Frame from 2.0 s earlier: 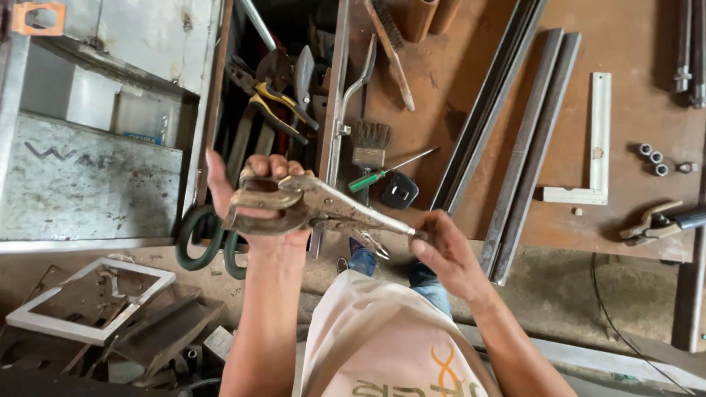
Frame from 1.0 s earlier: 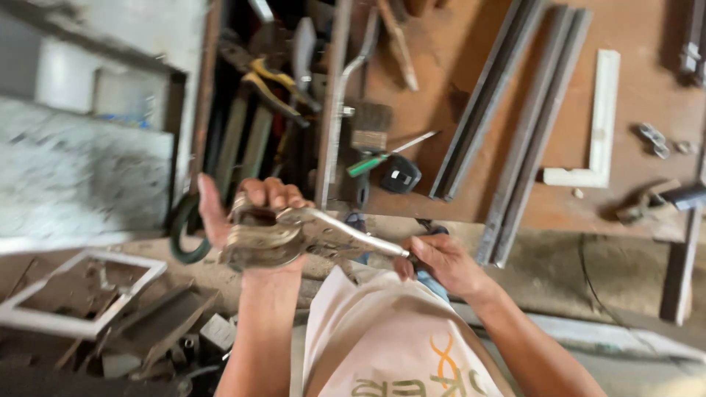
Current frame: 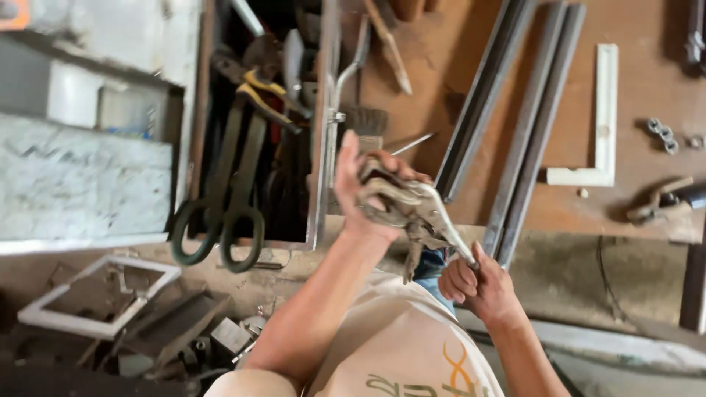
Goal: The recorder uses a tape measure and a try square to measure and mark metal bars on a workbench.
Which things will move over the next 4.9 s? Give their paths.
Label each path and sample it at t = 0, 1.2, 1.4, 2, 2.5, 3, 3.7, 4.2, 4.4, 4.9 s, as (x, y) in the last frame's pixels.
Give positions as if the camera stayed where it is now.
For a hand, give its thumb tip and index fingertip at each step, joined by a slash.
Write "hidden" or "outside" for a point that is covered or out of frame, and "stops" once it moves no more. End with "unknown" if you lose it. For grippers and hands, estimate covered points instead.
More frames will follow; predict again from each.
silver wide-jaw locking clamp: (415, 212) (413, 203) (403, 199) (448, 207) (609, 171) (599, 182) (526, 165) (501, 149) stops
left hand: (341, 135)/(382, 167) (338, 142)/(374, 168) (324, 139)/(360, 163) (378, 133)/(425, 157) (490, 242)/(472, 225) (494, 247)/(473, 240) (443, 235)/(445, 243) (400, 210)/(412, 243) (416, 215)/(422, 234) (402, 213)/(413, 245)
right hand: (484, 248)/(477, 285) (494, 241)/(485, 273) (490, 235)/(476, 255) (443, 266)/(412, 235) (536, 174)/(543, 151) (547, 182)/(554, 154) (479, 163)/(470, 151) (467, 161)/(455, 152) stops

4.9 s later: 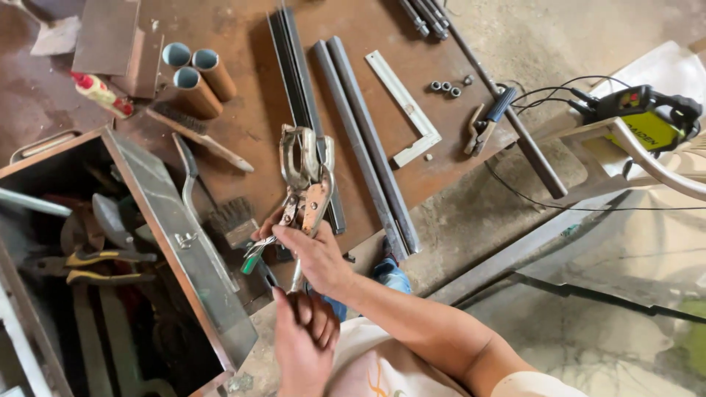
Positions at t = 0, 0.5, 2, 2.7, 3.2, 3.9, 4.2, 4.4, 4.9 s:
silver wide-jaw locking clamp: (306, 196) (318, 189) (270, 211) (260, 205) (258, 218) (258, 213) (260, 205) (254, 222) (256, 230)
yellow-handled pliers: (86, 266) (86, 266) (86, 266) (86, 266) (86, 266) (86, 266) (86, 266) (86, 266) (108, 268)
left hand: (275, 295)/(304, 311) (293, 278)/(313, 309) (300, 268)/(322, 293) (308, 267)/(340, 285) (287, 273)/(333, 293) (339, 277)/(340, 279) (273, 279)/(268, 295) (143, 263)/(103, 288) (151, 267)/(90, 276)
right hand: (280, 225)/(269, 225) (294, 216)/(284, 223) (294, 210)/(294, 217) (292, 206)/(293, 213) (289, 233)/(282, 229) (292, 216)/(292, 225) (289, 209)/(292, 217) (279, 233)/(286, 241) (274, 243)/(286, 250)

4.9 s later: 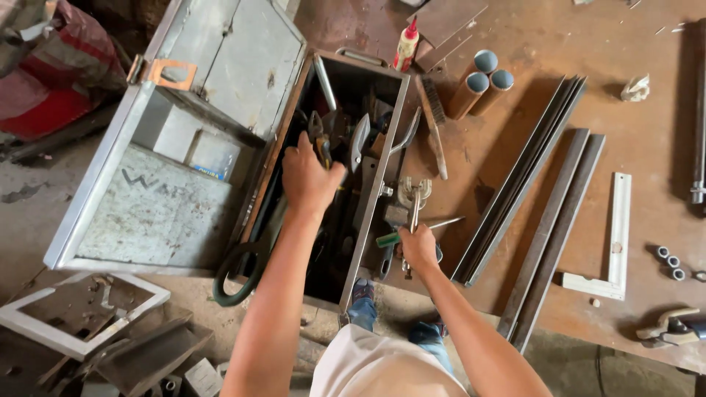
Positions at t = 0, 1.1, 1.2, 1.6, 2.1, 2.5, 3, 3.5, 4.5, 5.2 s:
silver wide-jaw locking clamp: (414, 212) (398, 199) (398, 201) (391, 202) stops
dark locking pliers: hidden hidden hidden hidden (328, 70) (455, 276) outside (528, 392) (467, 385) (464, 386)
pair of grey angle bars: (552, 237) (552, 237) (552, 237) (552, 237) (552, 237) (552, 237) (552, 237) (535, 261) (522, 273) (520, 274)
left hand: (336, 167)/(302, 134) (299, 111)/(295, 120) (306, 114)/(302, 122) (314, 79)/(304, 89) (247, 73)/(236, 61) (351, 195)/(347, 194) (506, 364)/(500, 388) (500, 330)/(458, 324) (497, 332)/(464, 311) (498, 330)/(481, 313)
right hand: (401, 227)/(402, 240) (382, 234)/(392, 226) (381, 236)/(395, 220) (376, 240)/(394, 221) (382, 241)/(401, 218) (438, 275)/(515, 207) outside outside/(508, 381) (461, 396)/(452, 372) outside/(447, 376)

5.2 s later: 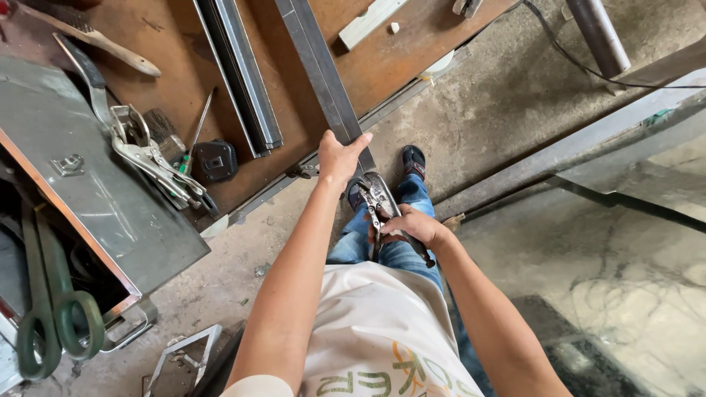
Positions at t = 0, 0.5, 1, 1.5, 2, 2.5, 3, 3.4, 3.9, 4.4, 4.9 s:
dark locking pliers: (383, 212) (382, 209) (371, 205) (365, 206) (366, 213) (361, 214) (367, 218) (369, 225) (368, 221) (346, 165) (350, 168)
pair of grey angle bars: (320, 72) (321, 69) (318, 65) (322, 67) (310, 66) (305, 66) (300, 59) (297, 65) (290, 54) (284, 15) (284, 20)
left hand: (370, 136)/(351, 137) (370, 137)/(350, 137) (366, 137)/(345, 139) (368, 134)/(342, 137) (397, 277)/(379, 278) (384, 273)/(391, 285) (385, 274)/(390, 286) (388, 283)/(396, 288) (392, 276)/(401, 293) (366, 228)/(381, 237) (373, 228)/(385, 238)
right hand: (383, 230)/(366, 218) (382, 227)/(368, 218) (366, 221)/(353, 210) (356, 213)/(345, 206) (352, 226)/(345, 215) (348, 226)/(342, 214) (344, 228)/(340, 218) (342, 232)/(339, 225) (338, 226)/(334, 222) (323, 167)/(319, 166) (322, 168)/(323, 175)

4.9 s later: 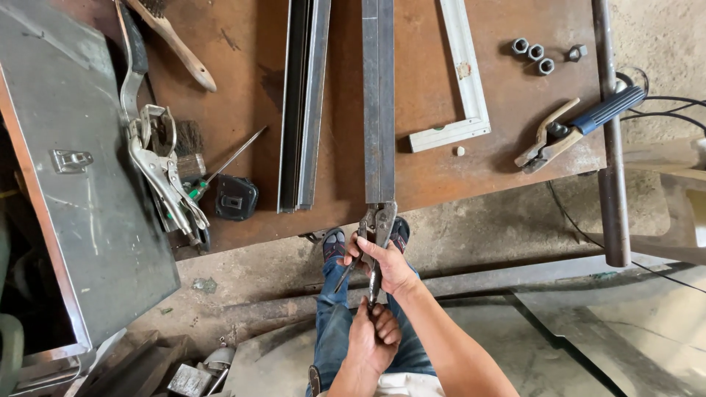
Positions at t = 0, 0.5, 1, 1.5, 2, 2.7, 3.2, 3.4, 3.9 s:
pair of grey angle bars: (378, 97) (375, 94) (376, 86) (372, 58) (371, 69) (369, 71) (367, 55) (367, 55) (368, 71)
left hand: (364, 297)/(376, 313) (362, 299)/(373, 314) (332, 277)/(371, 287) (326, 289)/(363, 285) (356, 297)/(368, 313) (336, 296)/(361, 301) (312, 278)/(316, 279) (299, 262)/(299, 263) (372, 210)/(364, 210)
right hand: (359, 239)/(354, 244) (359, 238)/(356, 244) (357, 236)/(356, 247) (347, 244)/(349, 255) (347, 246)/(349, 256) (349, 243)/(353, 256) (380, 265)/(380, 260) (437, 216)/(443, 207) (442, 168)/(447, 161)

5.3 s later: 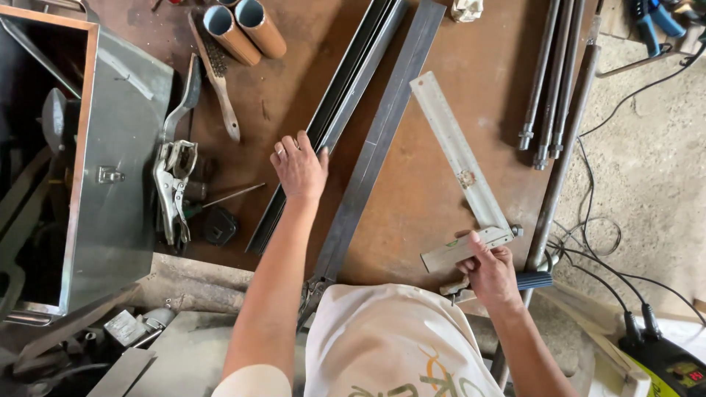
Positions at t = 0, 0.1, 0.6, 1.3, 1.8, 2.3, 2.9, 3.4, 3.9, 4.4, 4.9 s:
pair of grey angle bars: (378, 141) (378, 141) (378, 141) (409, 166) stops
stack of dark angle bars: (329, 124) (333, 114) (346, 117) stops
white try square: (467, 178) (463, 173) (453, 164) (382, 180) (375, 177) (372, 176) stops
small white chalk piece: hidden hidden hidden hidden hidden hidden hidden (413, 196) (408, 176) (405, 172) (397, 170)
left hand: (327, 150)/(298, 133) (323, 148)/(304, 136) (327, 145)/(317, 145) (390, 198)/(383, 189) (382, 187)/(382, 193) stops
right hand: (476, 237)/(467, 242) (477, 233)/(464, 235) (469, 224)/(457, 227) (408, 222)/(407, 223) (409, 210)/(411, 229) (406, 208)/(407, 227) (404, 208)/(406, 227) (429, 195)/(418, 190) (413, 178)/(409, 174) (410, 179)/(407, 171) (403, 172)/(400, 165)

